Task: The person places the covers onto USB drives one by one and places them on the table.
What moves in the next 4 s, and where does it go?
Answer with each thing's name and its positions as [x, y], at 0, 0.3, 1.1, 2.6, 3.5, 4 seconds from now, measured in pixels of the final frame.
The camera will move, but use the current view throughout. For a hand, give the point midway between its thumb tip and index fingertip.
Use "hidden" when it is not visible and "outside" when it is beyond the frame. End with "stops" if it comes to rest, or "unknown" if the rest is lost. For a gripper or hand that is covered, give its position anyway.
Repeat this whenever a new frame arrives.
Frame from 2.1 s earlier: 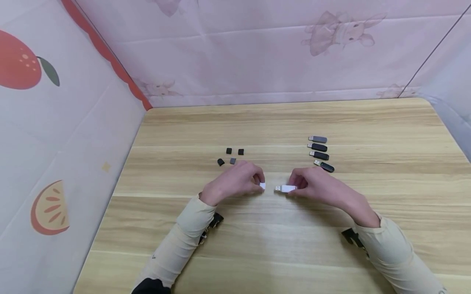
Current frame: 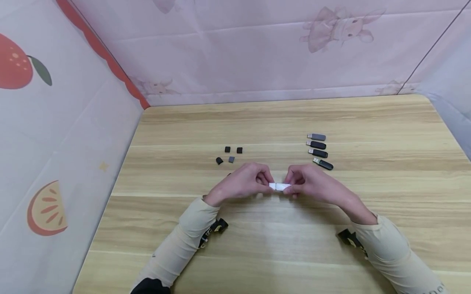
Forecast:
white USB drive: [281, 187] [281, 188] [281, 192] [280, 196] stops
white USB cap: [272, 186] [273, 187] [271, 191] [270, 196] stops
left hand: [269, 189] [270, 191] [268, 194] [267, 197] [233, 169] [226, 175]

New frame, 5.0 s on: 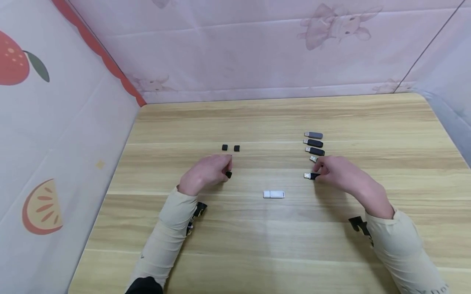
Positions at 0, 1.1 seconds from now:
black USB cap: [229, 174] [234, 166]
left hand: [224, 175] [232, 168]

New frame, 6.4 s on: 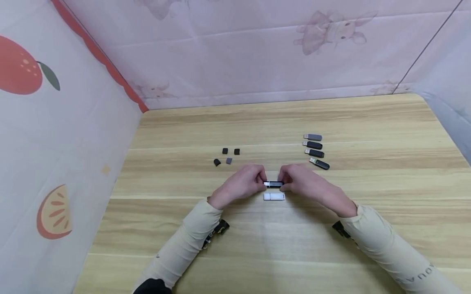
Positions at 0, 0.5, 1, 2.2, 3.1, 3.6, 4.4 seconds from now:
left hand: [262, 185] [262, 185] [260, 183] [228, 161] [225, 162] [226, 164] [229, 164]
right hand: [276, 186] [276, 185] [276, 185] [288, 174] [299, 160] [309, 147] [314, 137]

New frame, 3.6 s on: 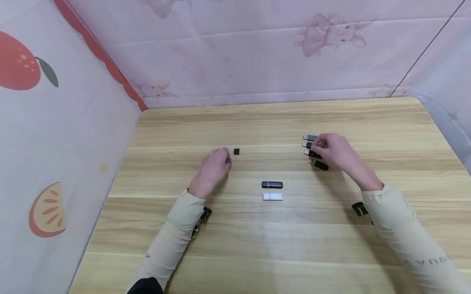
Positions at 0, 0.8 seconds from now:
right hand: [308, 148] [314, 138]

